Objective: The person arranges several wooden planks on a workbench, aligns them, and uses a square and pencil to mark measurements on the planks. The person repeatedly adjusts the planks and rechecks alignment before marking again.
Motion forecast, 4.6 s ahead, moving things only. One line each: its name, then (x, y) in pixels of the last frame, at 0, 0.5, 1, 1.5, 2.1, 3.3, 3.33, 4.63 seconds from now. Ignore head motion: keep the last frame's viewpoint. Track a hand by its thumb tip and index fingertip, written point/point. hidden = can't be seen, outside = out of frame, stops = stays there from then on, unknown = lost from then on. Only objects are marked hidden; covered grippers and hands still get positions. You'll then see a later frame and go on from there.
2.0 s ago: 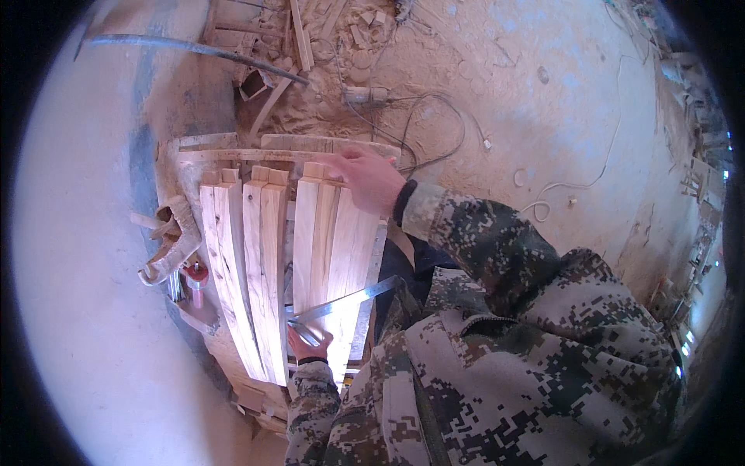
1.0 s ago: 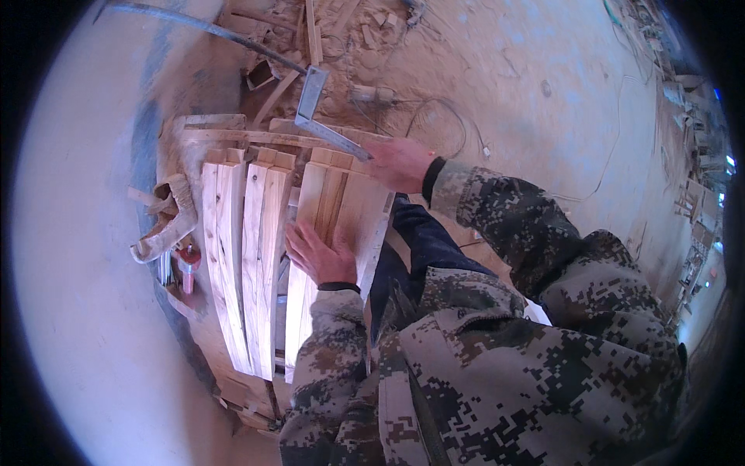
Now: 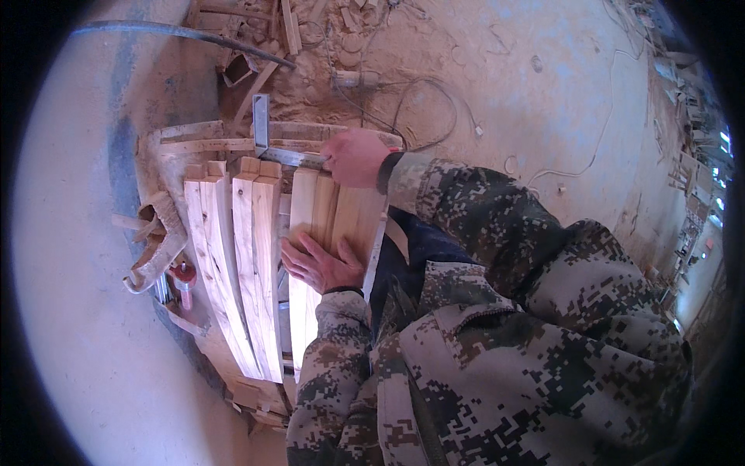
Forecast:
metal try square: (291, 157) (283, 163) (303, 156) (306, 140) (311, 153) (311, 157) (311, 155) (336, 102)
left hand: (340, 238)/(300, 231) (341, 238)/(300, 231) (340, 236)/(300, 230) (364, 245)/(310, 232) (353, 247)/(305, 232) (362, 257)/(310, 241) (360, 260)/(310, 246) (305, 365)/(301, 361)
right hand: (331, 166)/(332, 160) (327, 174)/(331, 166) (345, 162)/(348, 158) (343, 145)/(344, 141) (355, 160)/(353, 151) (346, 163)/(347, 157) (347, 161)/(349, 155) (364, 112)/(352, 112)

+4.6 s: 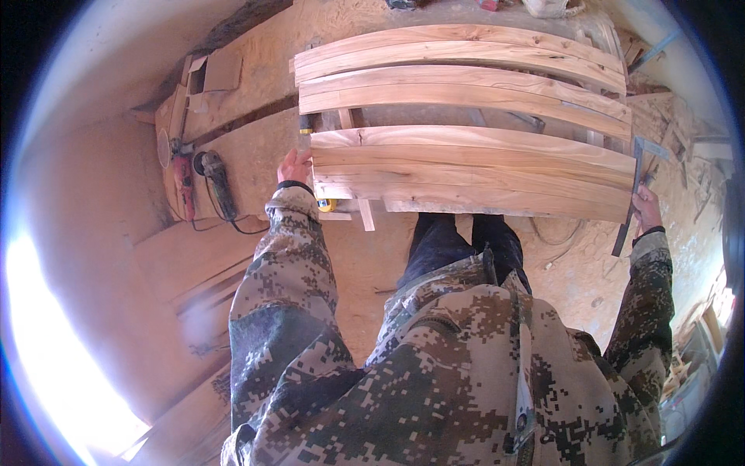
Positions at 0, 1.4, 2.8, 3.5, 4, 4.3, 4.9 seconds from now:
metal try square: (637, 175) (644, 181) (421, 177) (421, 172) (440, 167) (598, 166) (650, 200)
left hand: (302, 155)/(300, 149) (309, 161)/(297, 153) (351, 216)/(329, 190) (353, 217)/(332, 192) (353, 210)/(334, 190) (348, 195)/(336, 180) (310, 184)/(302, 173)
right hand: (633, 195)/(629, 185) (643, 198)/(640, 194) (435, 202)/(443, 202) (434, 197)/(443, 201) (450, 188)/(455, 189) (586, 187)/(584, 192) (644, 209)/(638, 206)

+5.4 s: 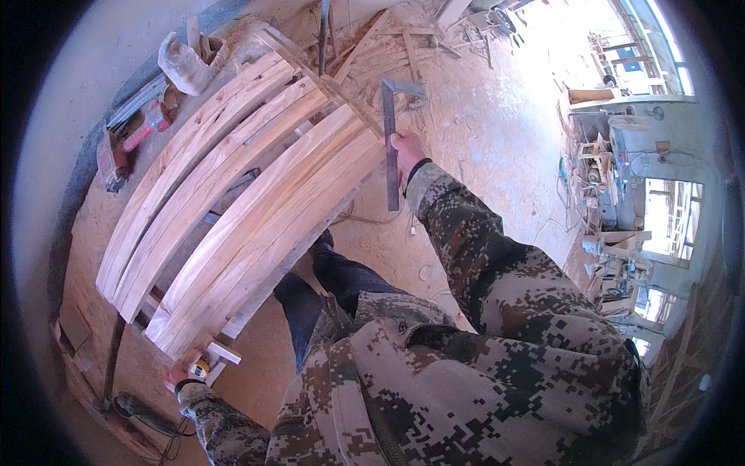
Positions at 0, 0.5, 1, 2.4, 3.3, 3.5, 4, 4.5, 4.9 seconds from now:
metal try square: (390, 122) (390, 123) (384, 120) (290, 330) (241, 252) (241, 249) stops
red pencil: hidden hidden hidden hidden (366, 303) (365, 298) (334, 303) (313, 297) (287, 278)
left hand: (177, 360)/(170, 356) (179, 356)/(168, 361) (180, 342)/(167, 354) (247, 338)/(251, 322) (261, 306)/(253, 292) (263, 306)/(255, 291) (265, 304)/(256, 288) stops
right hand: (390, 135)/(384, 141) (392, 135)/(387, 143) (388, 133)/(387, 136) (315, 299)/(326, 297) (349, 296)/(345, 316) (349, 286)/(341, 307) (314, 298)/(320, 318) (296, 301)/(295, 288) (277, 279)/(273, 264)

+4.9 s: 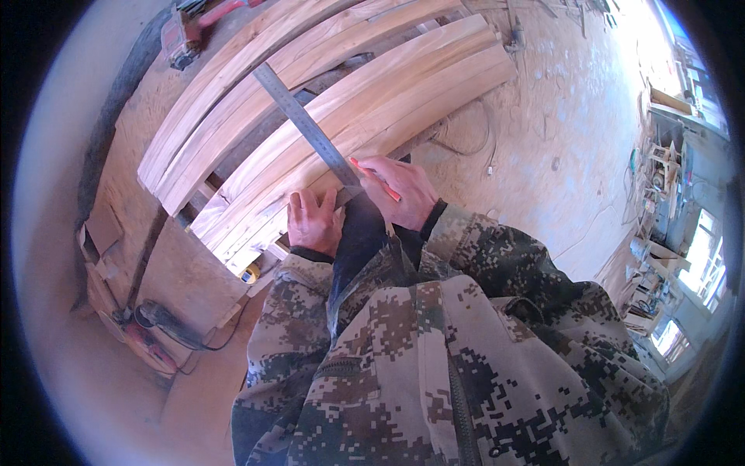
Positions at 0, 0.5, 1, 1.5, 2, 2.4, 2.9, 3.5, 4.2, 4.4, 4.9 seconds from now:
metal try square: (319, 142) (317, 144) (328, 141) (335, 133) (333, 134) (331, 132) (330, 133) (328, 133) (327, 139) stops
red pencil: (377, 181) (372, 198) (407, 201) (410, 188) (398, 185) (392, 183) (386, 180) (378, 171) (386, 167) (388, 170) (387, 173)
left hand: (339, 214)/(334, 191) (335, 214)/(332, 191) (341, 206)/(338, 186) (351, 198)/(347, 179) (349, 202)/(346, 180) (347, 203)/(345, 180) (350, 204)/(345, 180) (346, 205)/(344, 182) (339, 207)/(341, 185) stops
right hand: (365, 180)/(363, 163) (366, 197)/(369, 193) (398, 204)/(400, 198) (403, 190)/(399, 179) (396, 191)/(390, 171) (387, 192)/(382, 167) (382, 189)/(376, 165) (376, 178)/(367, 155) (384, 172)/(377, 149) (387, 178)/(380, 153) (385, 180)/(380, 159)

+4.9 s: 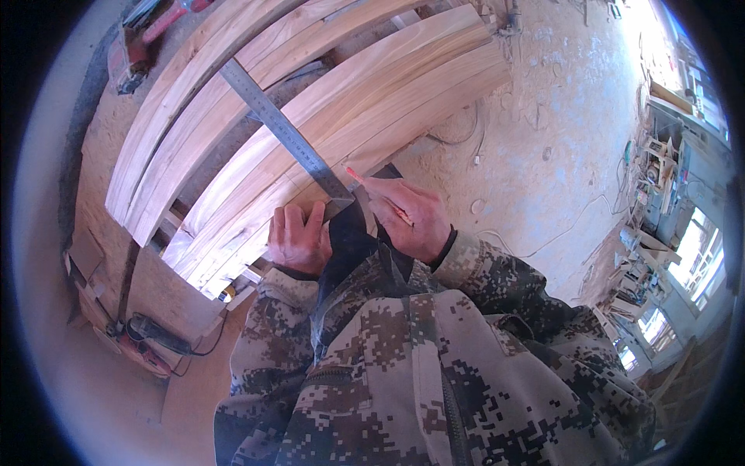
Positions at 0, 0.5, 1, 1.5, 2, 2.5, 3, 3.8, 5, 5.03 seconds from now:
metal try square: (303, 149) (300, 150) (300, 150) (300, 144) (299, 150) (200, 300) (170, 277) (189, 282) (198, 294) (198, 293)
red pencil: (380, 196) (367, 199) (360, 202) (349, 179) (384, 232) hidden hidden hidden hidden hidden
pale wooden plank: (312, 132) (312, 132) (312, 132) (312, 132) (312, 132) (312, 132) (312, 132) (309, 127) (330, 158) (331, 158)
pale wooden plank: (326, 148) (326, 148) (326, 148) (326, 148) (326, 148) (326, 148) (326, 148) (324, 146) (339, 179) (340, 179)
pale wooden plank: (339, 164) (339, 164) (339, 164) (339, 164) (339, 164) (339, 164) (339, 164) (337, 163) (354, 195) (355, 194)
left hand: (321, 227)/(322, 203) (319, 227)/(320, 204) (317, 225)/(318, 202) (320, 221)/(322, 199) (313, 227)/(314, 207) (230, 310)/(217, 309) (188, 266)/(192, 267) (195, 272)/(189, 270) (201, 277)/(196, 277) (201, 279)/(196, 278)
right hand: (378, 204)/(371, 179) (365, 208)/(355, 179) (358, 207)/(351, 190) (350, 186)/(342, 168) (383, 235)/(387, 232) (489, 117)/(481, 114) (496, 42)/(492, 33) (479, 42)/(477, 29) (485, 47)/(480, 42) (487, 48)/(482, 45)

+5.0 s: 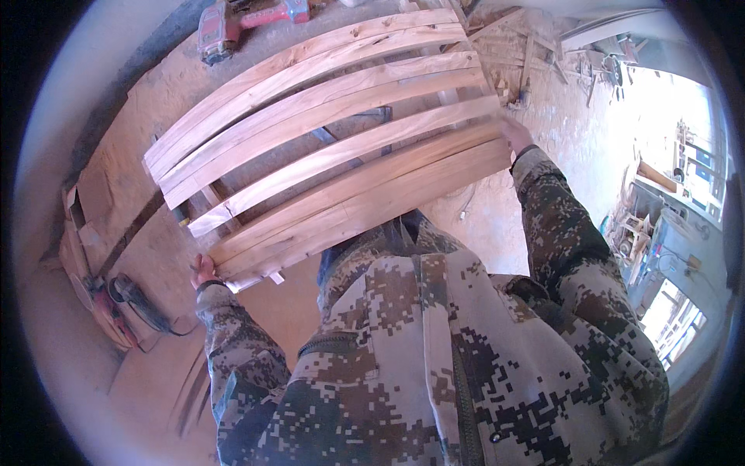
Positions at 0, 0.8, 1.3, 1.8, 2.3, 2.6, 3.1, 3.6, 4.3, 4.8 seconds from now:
metal try square: (196, 268) (162, 254) (170, 261) (178, 258) (180, 256) (176, 257) (171, 257) (165, 258) (174, 251) (175, 239)
pale wooden plank: (359, 181) (344, 168) (352, 162) (346, 165) stops
pale wooden plank: (365, 199) (355, 191) (365, 190) (365, 190) (365, 190) (365, 190) (375, 181) (372, 181) (360, 194) (351, 197)
left hand: (204, 255)/(197, 254) (179, 254)/(171, 249) (188, 255)/(181, 249) (189, 250)/(179, 244) (193, 246)/(182, 240) (191, 248)/(179, 242) (197, 263)/(186, 255) (185, 258)/(174, 250) (197, 269)/(195, 267) (212, 260)/(200, 258)
right hand: (501, 123)/(497, 119) (516, 103)/(508, 99) (495, 114)/(489, 113) (497, 111)/(495, 102) (501, 108)/(497, 104) (498, 111)/(496, 106) (498, 136)/(492, 129) (486, 131)/(484, 123) (492, 151)/(492, 149) (495, 140)/(496, 139)

